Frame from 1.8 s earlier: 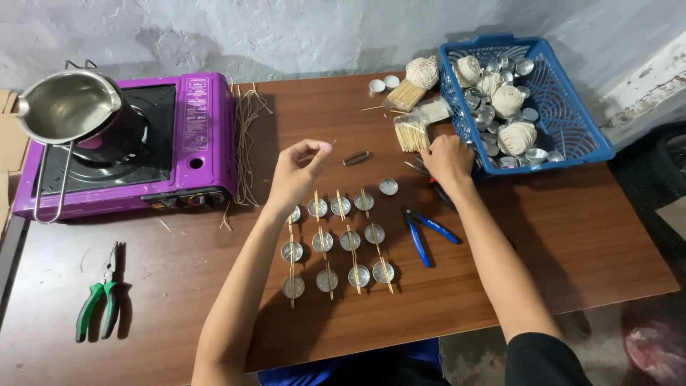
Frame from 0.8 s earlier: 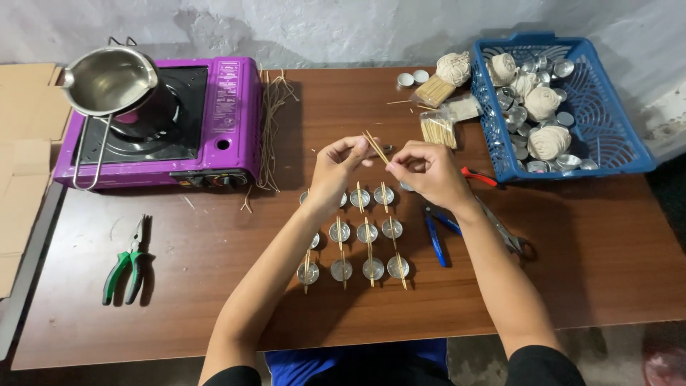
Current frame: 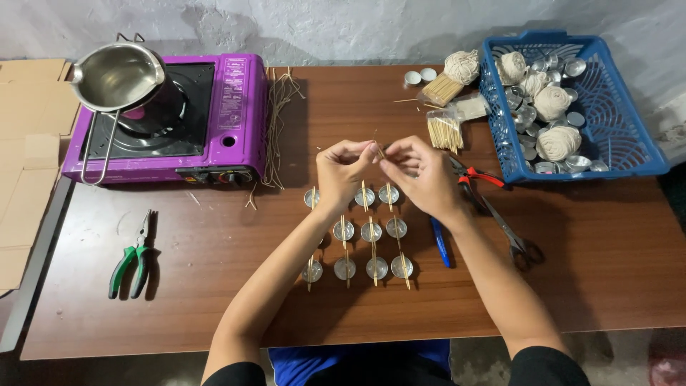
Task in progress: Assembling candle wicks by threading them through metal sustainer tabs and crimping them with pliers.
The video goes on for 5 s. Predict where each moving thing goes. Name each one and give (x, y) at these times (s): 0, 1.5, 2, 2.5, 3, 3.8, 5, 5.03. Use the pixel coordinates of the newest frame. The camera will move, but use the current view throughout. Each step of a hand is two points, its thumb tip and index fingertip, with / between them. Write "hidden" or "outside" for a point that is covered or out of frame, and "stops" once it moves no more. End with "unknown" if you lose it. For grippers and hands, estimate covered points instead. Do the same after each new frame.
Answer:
pair of wooden toothpicks: (381, 153) (393, 154) (397, 157) (400, 160) (399, 159) (399, 157) (393, 156) (393, 156)
left hand: (378, 145)/(374, 141) (396, 158)/(394, 154) (399, 160)/(400, 159) (406, 165)/(401, 157) (406, 162)/(404, 160) (401, 154)/(401, 159) (399, 162)/(394, 160) (399, 162)/(394, 160)
right hand: (381, 164)/(387, 151) (397, 156)/(395, 150) (404, 159)/(401, 153) (405, 159)/(401, 155) (408, 158)/(407, 151) (406, 157)/(400, 157) (399, 153)/(397, 151) (399, 153)/(397, 151)

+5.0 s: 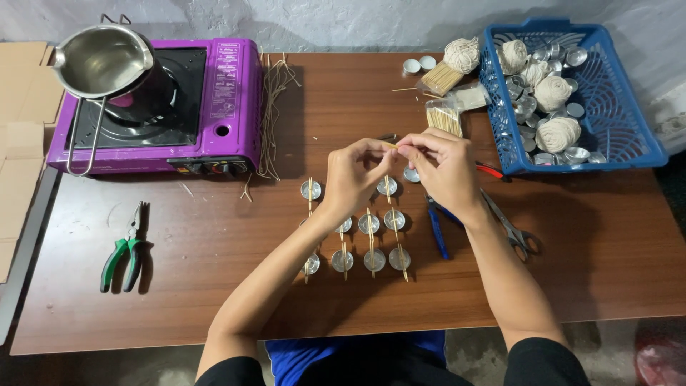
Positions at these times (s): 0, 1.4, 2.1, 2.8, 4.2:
pair of wooden toothpicks: (393, 147) (372, 173) (386, 139) (387, 153) (390, 149)
left hand: (399, 153)/(394, 151) (375, 161)/(374, 156) (387, 154)/(385, 148) (379, 155)/(374, 150) (393, 158)/(394, 146)
right hand: (400, 144)/(397, 142) (381, 166)/(382, 167) (395, 138)/(397, 137) (399, 155)/(395, 157) (393, 148)/(396, 145)

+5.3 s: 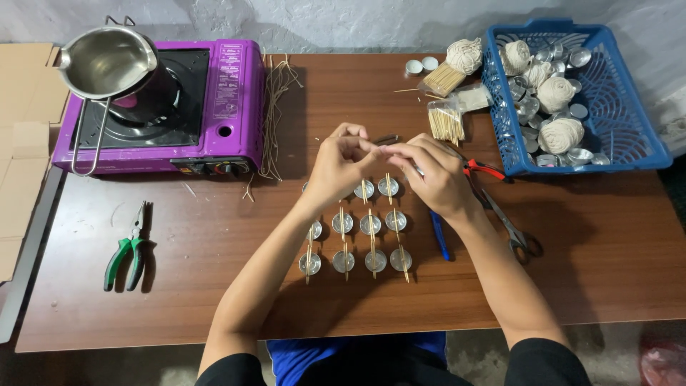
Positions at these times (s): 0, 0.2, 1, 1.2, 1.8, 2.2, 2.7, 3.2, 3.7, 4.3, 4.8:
pair of wooden toothpicks: (383, 151) (377, 157) (379, 175) (380, 174) (388, 161) (389, 158) (397, 169) (397, 154) (369, 136) (375, 126) (384, 133)
red and black needle-nose pliers: (474, 169) (474, 169) (474, 169) (474, 169) (474, 169) (474, 169) (474, 169) (474, 169) (471, 167) (468, 167) (429, 172)
left hand: (384, 151)/(380, 153) (383, 158)/(378, 164) (380, 179)/(380, 186) (381, 176)/(379, 180) (386, 168)/(379, 164) (384, 161)/(381, 157) (396, 172)/(392, 166) (400, 163)/(399, 147) (375, 135)/(376, 130) (370, 135)/(366, 107) (378, 143)/(369, 115)
right hand: (386, 154)/(385, 147) (381, 160)/(380, 158) (386, 183)/(377, 182) (387, 183)/(378, 180) (393, 162)/(396, 158) (394, 160)/(395, 158) (402, 171)/(401, 165) (399, 159)/(399, 150) (462, 192)/(490, 171) (465, 177)/(477, 179) (433, 191)/(440, 188)

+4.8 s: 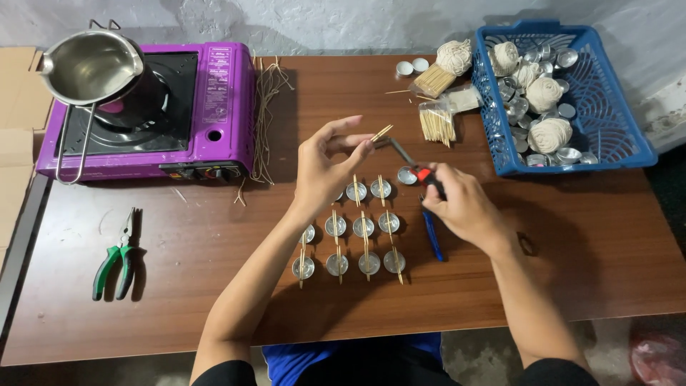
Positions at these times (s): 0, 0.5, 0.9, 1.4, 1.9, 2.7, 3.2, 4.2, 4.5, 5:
red and black needle-nose pliers: (422, 175) (403, 174) (396, 173) (395, 173) (391, 181) (395, 180) stops
left hand: (371, 146)/(362, 118) (366, 146)/(354, 113) (361, 142)/(348, 113) (369, 141)/(363, 128) (374, 141)/(370, 134) stops
right hand: (427, 193)/(434, 189) (406, 191)/(415, 186) (398, 190)/(404, 184) (400, 189)/(401, 178) (393, 196)/(396, 196) (395, 195)/(401, 195) (397, 196)/(400, 197) (391, 196)/(397, 192) (397, 195)/(405, 191) (400, 197)/(401, 189)

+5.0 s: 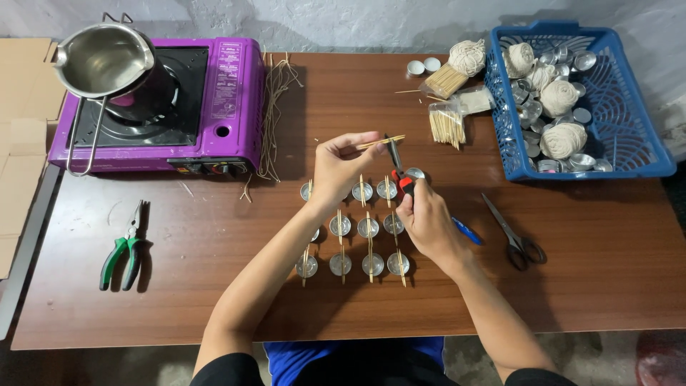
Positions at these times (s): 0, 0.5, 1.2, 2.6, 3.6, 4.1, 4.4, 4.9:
pair of wooden toothpicks: (382, 142) (383, 140) (385, 144) (383, 141) (356, 126) (355, 124) (357, 125) (381, 143)
red and black needle-nose pliers: (404, 182) (403, 183) (404, 183) (405, 182) (453, 175) stops
left hand: (390, 149)/(379, 135) (390, 147)/(378, 130) (390, 150)/(381, 133) (388, 146)/(379, 132) (356, 129)/(353, 122) (357, 128)/(350, 118) (359, 128)/(352, 119) (383, 149)/(374, 130)
right hand: (406, 200)/(408, 191) (402, 197)/(407, 193) (401, 198)/(404, 188) (403, 199)/(409, 192) (660, 203)/outside unknown

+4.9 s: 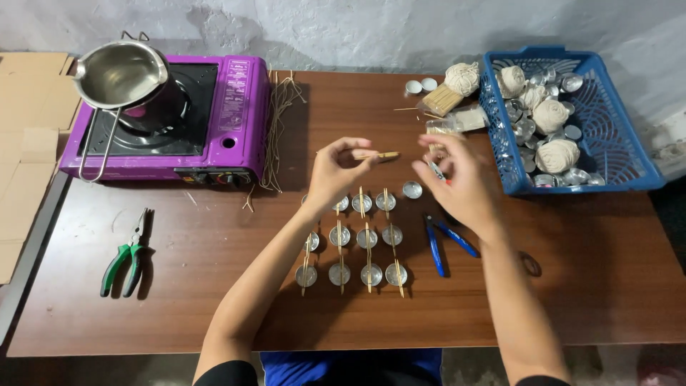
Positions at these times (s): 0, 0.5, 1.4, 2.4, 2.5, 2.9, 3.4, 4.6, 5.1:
pair of wooden toothpicks: (377, 155) (379, 158) (349, 164) (353, 168) stops
length of waxed wick string: hidden hidden hidden hidden hidden hidden (270, 145) (259, 83) (318, 87)
left hand: (380, 161)/(371, 143) (382, 158)/(373, 142) (352, 162)/(346, 158) (350, 174)/(348, 168) (350, 173)/(348, 168) (341, 161)/(339, 156) (278, 165)/(279, 168) (250, 76)/(247, 86) (280, 83)/(281, 85)
right hand: (419, 164)/(426, 136) (381, 165)/(381, 159) (408, 158)/(407, 150) (400, 164)/(400, 152) (406, 163)/(404, 153) (444, 161)/(449, 154) (439, 167)/(444, 164) (375, 121)/(377, 105) (348, 94)/(349, 107)

